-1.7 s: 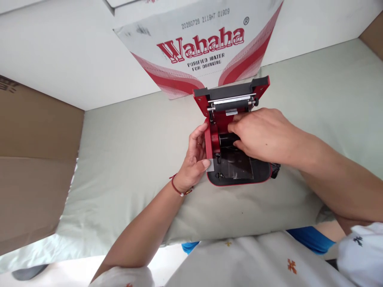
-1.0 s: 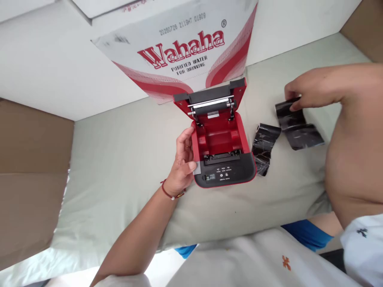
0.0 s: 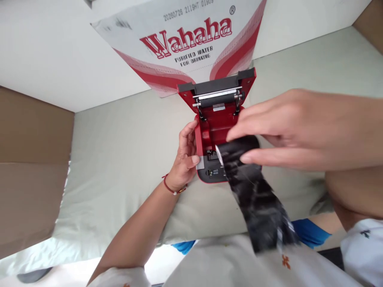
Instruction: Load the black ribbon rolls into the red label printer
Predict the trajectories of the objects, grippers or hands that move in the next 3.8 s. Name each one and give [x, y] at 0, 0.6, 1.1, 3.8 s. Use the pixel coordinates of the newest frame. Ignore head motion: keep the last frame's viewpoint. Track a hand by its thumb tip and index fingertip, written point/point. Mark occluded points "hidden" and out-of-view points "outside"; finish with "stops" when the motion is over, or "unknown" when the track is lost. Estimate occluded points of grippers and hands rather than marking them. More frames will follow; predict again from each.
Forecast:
red and black label printer: [217, 137] [225, 147] [225, 145] [223, 144]
black ribbon roll: [248, 138] [220, 137] [221, 136] [222, 139]
left hand: [195, 162]/[194, 122] [195, 161]/[195, 123] [196, 162]/[189, 122] [204, 162]/[184, 120]

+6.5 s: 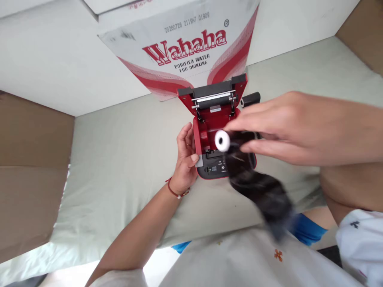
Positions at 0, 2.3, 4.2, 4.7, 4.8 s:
red and black label printer: [215, 132] [223, 139] stops
black ribbon roll: [241, 147] [221, 161] hidden [298, 97] [298, 97]
black ribbon roll: [251, 100] [251, 100] [251, 100] [253, 113] [252, 115]
left hand: [196, 159]/[190, 124] [198, 162]/[178, 118] [197, 160]/[190, 124] stops
right hand: [241, 148]/[231, 147] [266, 182]/[227, 178] unknown

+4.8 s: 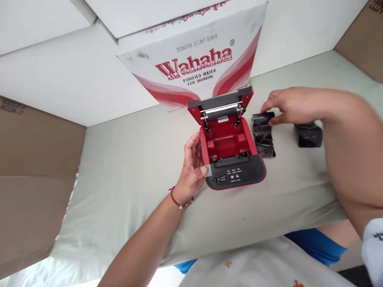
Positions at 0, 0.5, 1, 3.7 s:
red and black label printer: [230, 150] [224, 138] [229, 149] [228, 146]
black ribbon roll: [259, 124] [236, 160] [226, 148] hidden
left hand: [205, 170]/[199, 134] [206, 168]/[197, 136] [219, 192]/[226, 176] [206, 167]/[195, 134]

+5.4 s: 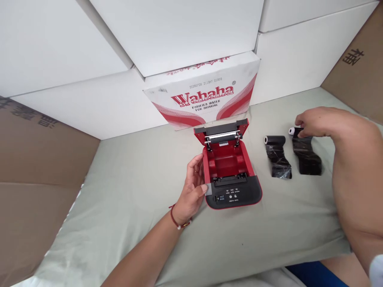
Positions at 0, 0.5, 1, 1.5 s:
black ribbon roll: hidden hidden [243, 185] [229, 175]
left hand: [207, 185]/[203, 155] [207, 186]/[204, 156] [208, 185]/[203, 156] [221, 220]/[224, 202]

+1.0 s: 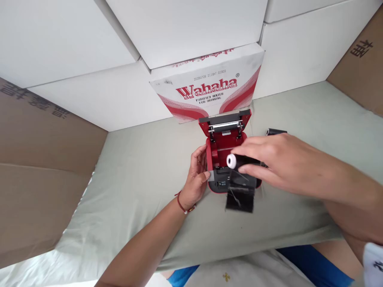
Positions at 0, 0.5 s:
black ribbon roll: [243, 169] [231, 163]
left hand: [210, 173]/[206, 147] [222, 205]/[225, 189]
right hand: [237, 162]/[232, 158] [228, 150]/[220, 148]

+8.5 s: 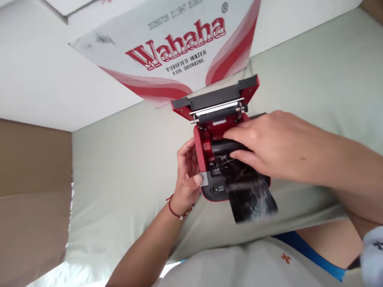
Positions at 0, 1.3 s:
black ribbon roll: [230, 155] [225, 147]
left hand: [198, 180]/[194, 141] [210, 209]/[202, 179]
right hand: [229, 146]/[227, 143] [262, 191]/[239, 178]

